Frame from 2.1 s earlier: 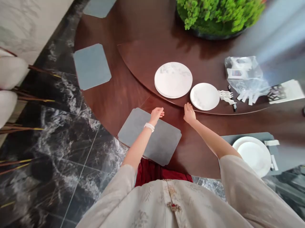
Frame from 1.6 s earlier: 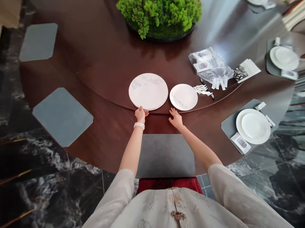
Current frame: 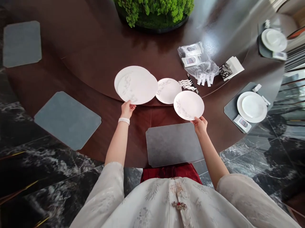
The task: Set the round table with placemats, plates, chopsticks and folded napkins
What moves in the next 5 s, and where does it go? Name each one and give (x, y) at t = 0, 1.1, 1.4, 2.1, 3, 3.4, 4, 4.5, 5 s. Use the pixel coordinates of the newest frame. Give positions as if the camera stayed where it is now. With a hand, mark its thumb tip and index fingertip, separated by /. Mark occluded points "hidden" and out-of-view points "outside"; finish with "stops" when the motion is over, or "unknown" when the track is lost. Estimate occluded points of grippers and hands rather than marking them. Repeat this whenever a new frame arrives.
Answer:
large white plate: (137, 87) (178, 144) stops
small white plate: (189, 105) (179, 141) (178, 141) (176, 144) stops
pair of black chopsticks: (193, 83) (193, 83) (193, 83) (193, 83) (193, 83) (193, 83) (193, 83) (193, 83) (197, 104)
left hand: (134, 97)/(135, 98) (189, 159)/(191, 162) (183, 162)/(183, 163) (164, 148)/(158, 148) (163, 109)/(152, 96) (160, 126)/(158, 123) (160, 149)/(159, 152) (160, 149)/(158, 152) (168, 133)/(169, 131)
right hand: (195, 118)/(196, 116) (192, 148)/(191, 145) (190, 148)/(192, 147) (187, 142)/(190, 138) (202, 135)/(200, 135) (201, 135)/(201, 132) (200, 134)/(198, 130) (198, 104)/(197, 101) (198, 114)/(200, 114)

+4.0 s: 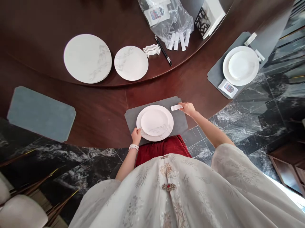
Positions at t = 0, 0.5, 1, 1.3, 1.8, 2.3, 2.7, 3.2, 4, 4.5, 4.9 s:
pair of black chopsticks: (163, 51) (163, 51) (171, 75) (180, 108) (176, 115) (175, 117) (174, 118) stops
slim white toothpick packet: hidden hidden hidden hidden hidden hidden hidden hidden (184, 65) (178, 120) (178, 122)
left hand: (140, 129)/(139, 132) (141, 129)/(139, 132) (144, 112)/(145, 110) (172, 110)/(174, 108) (169, 110)/(173, 104) (170, 110)/(174, 104) (169, 110)/(174, 107) (164, 83)/(157, 69) (155, 89)/(149, 71) (157, 88)/(148, 70) (154, 89)/(147, 72)
right hand: (180, 108)/(179, 105) (172, 74)/(172, 72) (175, 87)/(177, 86) (181, 119)/(182, 121) (180, 126)/(179, 125) (179, 127)/(178, 125) (178, 128)/(177, 127) (181, 112)/(180, 112) (188, 68)/(187, 73) (181, 128)/(179, 125) (184, 108)/(181, 105)

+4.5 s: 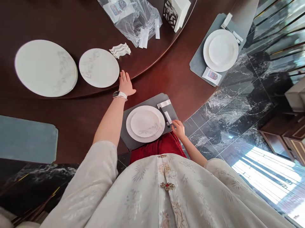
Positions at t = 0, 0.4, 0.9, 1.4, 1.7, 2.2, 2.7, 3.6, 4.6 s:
large white plate: (46, 68) (46, 68) (46, 68) (46, 68) (46, 68) (46, 68) (46, 68) outside outside
white wet wipe packet: (119, 8) (119, 8) (119, 8) (118, 63) (117, 92) (130, 142) (132, 144) stops
round dark wooden turntable: (88, 28) (88, 28) (88, 28) (88, 28) (88, 28) (88, 28) (88, 28) outside (16, 29)
left hand: (141, 88)/(127, 71) (138, 91)/(125, 73) (121, 97)/(115, 79) (106, 101)/(98, 86) (103, 99)/(93, 87) (113, 169)/(110, 163) (100, 198)/(98, 192) outside outside
right hand: (172, 125)/(171, 122) (171, 105)/(169, 102) (116, 22)/(117, 22) unknown

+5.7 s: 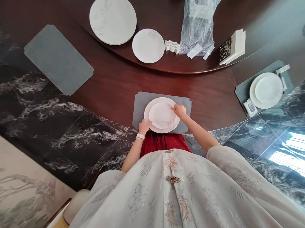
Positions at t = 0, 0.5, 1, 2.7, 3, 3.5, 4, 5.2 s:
wavy white chopstick rest: hidden hidden (168, 47) (185, 106) (185, 106) (187, 107) (188, 108) (185, 109)
slim white toothpick packet: hidden hidden hidden (191, 54) (195, 69) (196, 113) (179, 119) (182, 120)
left hand: (152, 122)/(148, 123) (150, 118)/(147, 120) (146, 115)/(145, 119) (143, 115)/(141, 119) (147, 101)/(146, 102) (181, 110)/(183, 107) (181, 108)/(182, 107) (166, 81)/(164, 66)
right hand: (172, 109)/(176, 110) (171, 109)/(176, 107) (171, 40)/(167, 50) (190, 56)/(193, 57) (195, 73)/(197, 74) (199, 116)/(198, 118) (180, 123)/(180, 121) (189, 43)/(188, 35)

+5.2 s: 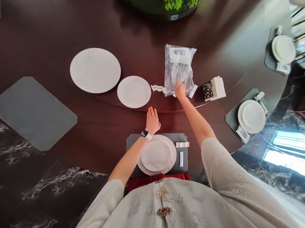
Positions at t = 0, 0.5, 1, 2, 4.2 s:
large white plate: (95, 70) (95, 70) (95, 70) (95, 70) (52, 52)
small white plate: (134, 92) (134, 92) (134, 92) (134, 92) (85, 78)
white wet wipe packet: (180, 54) (183, 67) (188, 83) (127, 167) (121, 168)
clear plastic bag: (180, 70) (179, 70) (178, 71) (60, 62) (60, 62)
left hand: (160, 122)/(156, 109) (157, 122)/(155, 108) (157, 123)/(156, 111) (124, 168)/(124, 167) (35, 61)/(36, 65)

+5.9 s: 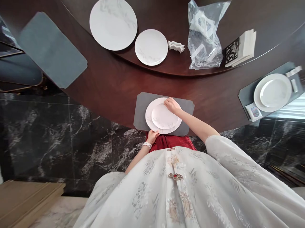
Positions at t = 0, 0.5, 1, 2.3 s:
wavy white chopstick rest: (176, 48) (176, 48) (166, 26) (195, 110)
left hand: (160, 130)/(157, 129) (155, 120)/(149, 119) (149, 119)/(146, 123) (146, 119)/(145, 121)
right hand: (165, 103)/(164, 105) (174, 116)/(180, 111) (169, 46)/(171, 42) (192, 115)/(189, 111)

